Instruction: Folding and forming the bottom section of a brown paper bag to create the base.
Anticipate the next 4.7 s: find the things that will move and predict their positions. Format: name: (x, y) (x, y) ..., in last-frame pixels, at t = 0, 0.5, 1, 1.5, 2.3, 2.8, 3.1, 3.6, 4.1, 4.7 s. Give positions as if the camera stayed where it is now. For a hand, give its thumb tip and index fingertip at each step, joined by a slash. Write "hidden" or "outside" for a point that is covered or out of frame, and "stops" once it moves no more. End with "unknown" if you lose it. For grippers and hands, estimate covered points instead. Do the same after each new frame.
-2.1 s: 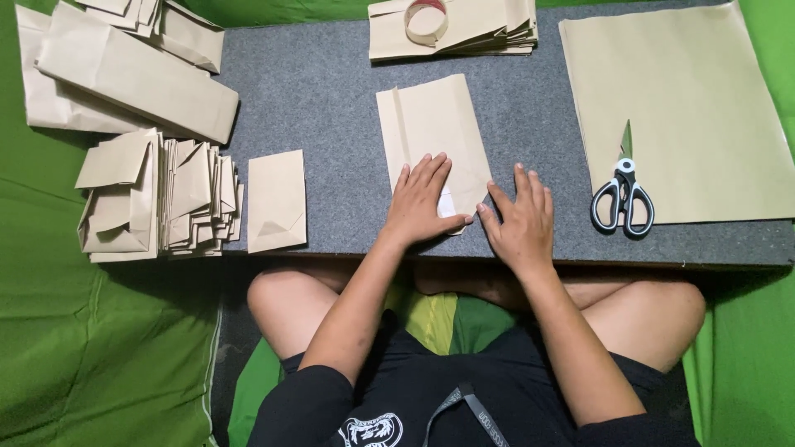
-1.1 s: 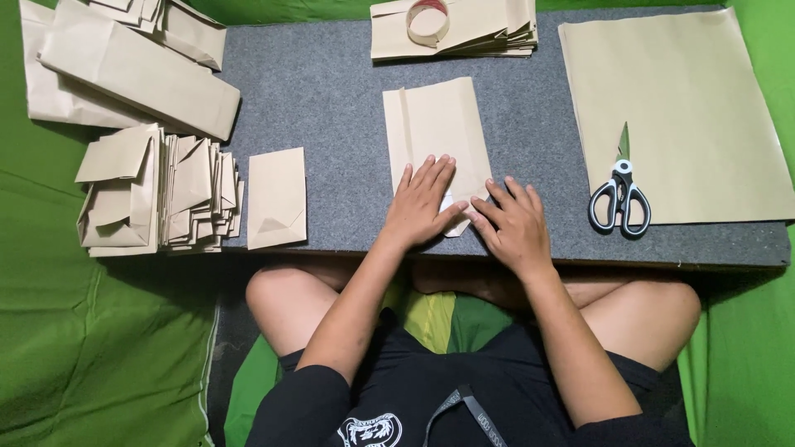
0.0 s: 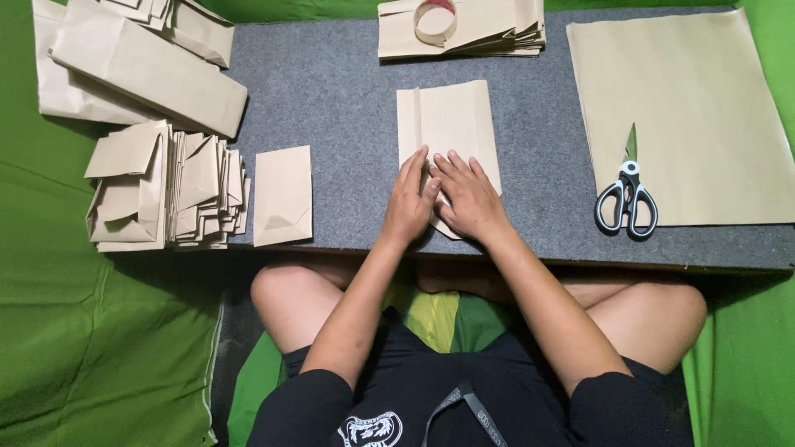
left hand: (439, 183)/(426, 150) (424, 188)/(422, 166) (420, 205)/(414, 189) (411, 200)/(404, 192) (418, 199)/(410, 191) (424, 200)/(424, 193) (425, 205)/(416, 185) (420, 200)/(411, 199) (417, 200)/(412, 201) (415, 201)/(405, 195)
right hand: (436, 202)/(431, 171) (430, 202)/(430, 168) (430, 200)/(428, 166) (434, 198)/(433, 160) (434, 195)/(432, 164) (435, 200)/(429, 173) (433, 201)/(425, 182) (432, 196)/(427, 176) (431, 200)/(424, 189) (426, 207)/(422, 190)

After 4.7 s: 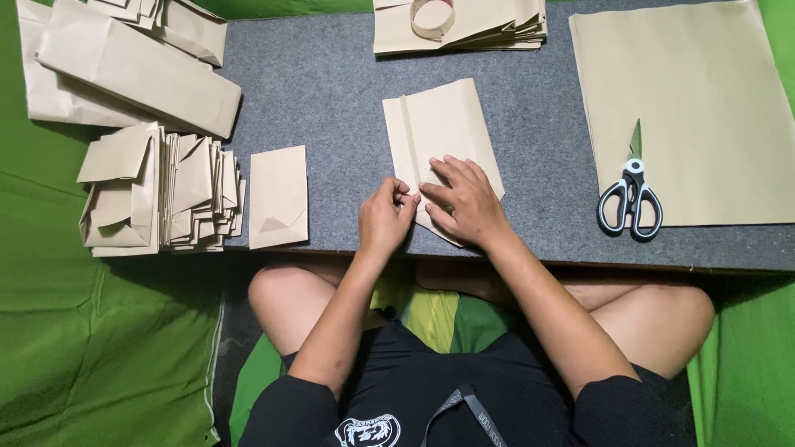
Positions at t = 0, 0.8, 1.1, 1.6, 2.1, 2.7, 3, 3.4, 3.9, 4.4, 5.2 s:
left hand: (415, 200)/(404, 194) (415, 202)/(409, 201) (418, 204)/(412, 202) (428, 215)/(417, 209) (439, 231)/(417, 209) (452, 244)/(418, 212) (428, 217)/(416, 213) stops
right hand: (426, 206)/(422, 189) (425, 212)/(416, 198) (424, 208)/(418, 195) (437, 187)/(431, 176) (425, 198)/(435, 166) (430, 187)/(442, 159) (430, 186)/(442, 160) (428, 235)/(427, 224) (426, 243)/(425, 226) (450, 251)/(447, 239) (466, 262)/(467, 250)

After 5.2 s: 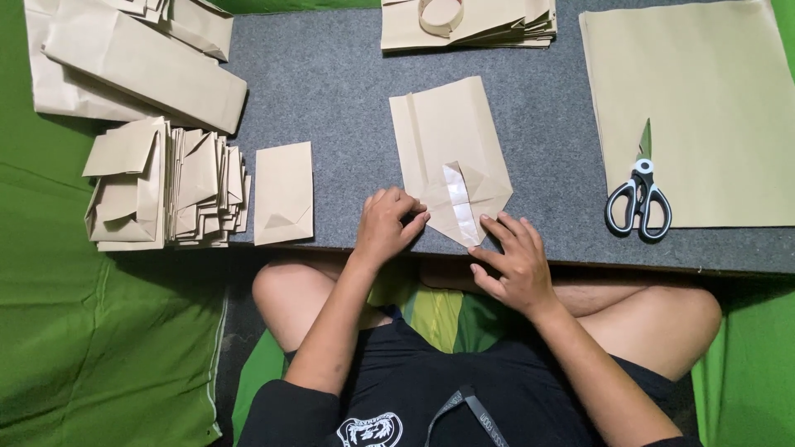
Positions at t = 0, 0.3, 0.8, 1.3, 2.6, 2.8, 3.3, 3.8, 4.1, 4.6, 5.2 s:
partly folded brown paper bag: (450, 158) (449, 158) (452, 161) (454, 165) (455, 163) (456, 161) (468, 170) stops
left hand: (426, 216)/(421, 211) (426, 214)/(418, 213) (425, 207)/(419, 189) (423, 207)/(421, 193) (426, 199)/(429, 194) (428, 204)/(432, 197) (445, 212)/(435, 199) (433, 204)/(425, 194) (434, 214)/(426, 191) (442, 219)/(425, 191) (444, 218)/(425, 189)
right hand: (470, 263)/(471, 250) (486, 241)/(487, 239) (490, 205)/(483, 180) (486, 204)/(480, 193) (473, 200)/(471, 199) (473, 198)/(473, 197) (460, 216)/(466, 220) (444, 229)/(439, 197) (446, 227)/(432, 196) (450, 231)/(440, 202) (471, 247)/(469, 221)

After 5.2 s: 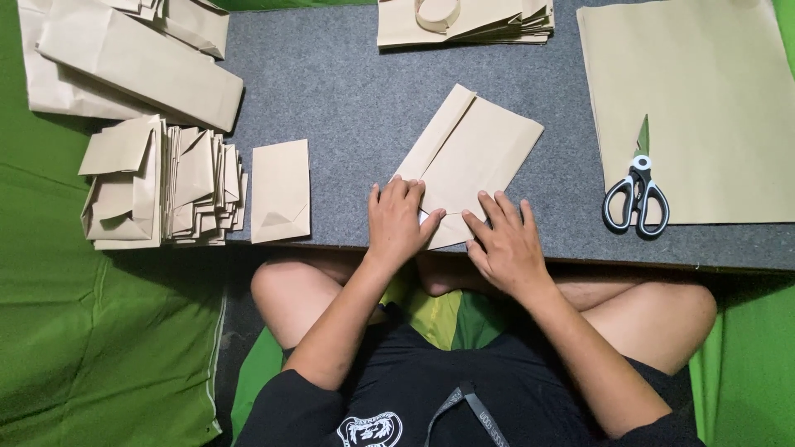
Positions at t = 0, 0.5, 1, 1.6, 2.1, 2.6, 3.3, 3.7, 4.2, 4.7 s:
partly folded brown paper bag: (461, 166) (448, 140) (446, 141) (461, 159) (462, 149) (448, 150) stops
left hand: (442, 214)/(422, 185) (415, 183)/(423, 157) (422, 184)/(430, 179) (433, 238)/(434, 218) (439, 207)/(432, 207) (444, 212)/(437, 206) (445, 211)/(444, 202) (443, 208)/(438, 188) (440, 209)/(442, 187) (433, 220)/(436, 213)
right hand: (469, 242)/(466, 216) (473, 192)/(481, 167) (470, 194)/(468, 174) (467, 257)/(463, 212) (465, 213)/(467, 199) (471, 207)/(461, 202) (463, 214)/(462, 206) (461, 211)/(464, 209) (462, 204)/(465, 199) (460, 221)/(459, 215)

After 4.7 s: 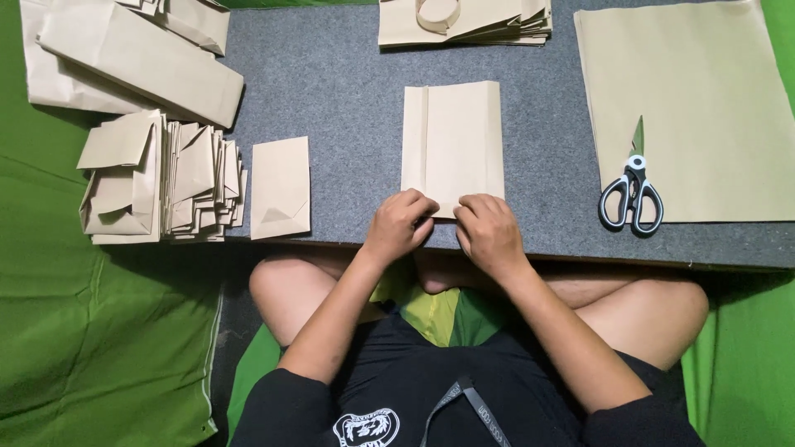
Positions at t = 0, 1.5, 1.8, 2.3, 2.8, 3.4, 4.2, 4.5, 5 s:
left hand: (431, 217)/(434, 210) (424, 192)/(430, 177) (426, 194)/(432, 185) (427, 191)/(428, 193) (426, 197)/(430, 196) (428, 194)/(433, 194) (425, 209)/(431, 196) (423, 212)/(432, 195) (444, 214)/(431, 203)
right hand: (458, 218)/(457, 213) (472, 190)/(469, 187) (471, 193)/(469, 193) (474, 198)/(470, 197) (474, 197)/(470, 198) (475, 197)/(471, 196) (456, 192)/(454, 190) (492, 192)/(481, 191) (474, 213)/(480, 193)

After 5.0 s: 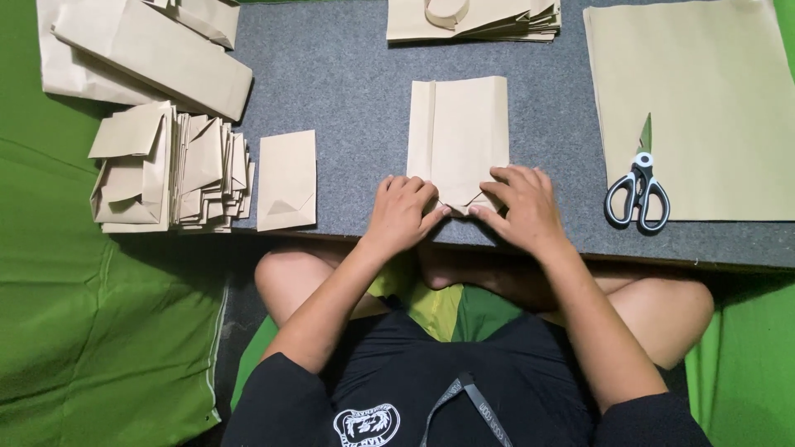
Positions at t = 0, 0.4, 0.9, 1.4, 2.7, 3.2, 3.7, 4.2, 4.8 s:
left hand: (445, 209)/(432, 199) (444, 202)/(430, 196) (441, 201)/(437, 186) (439, 203)/(437, 203) (444, 211)/(444, 206) (447, 215)/(446, 213) (440, 221)/(446, 217) (454, 260)/(453, 215) (447, 222)/(450, 209)
right hand: (475, 209)/(482, 189) (468, 207)/(470, 187) (470, 201)/(472, 192) (466, 210)/(462, 201) (463, 210)/(466, 205) (465, 217)/(463, 209) (465, 228)/(465, 216) (463, 236)/(459, 209) (461, 219)/(459, 208)

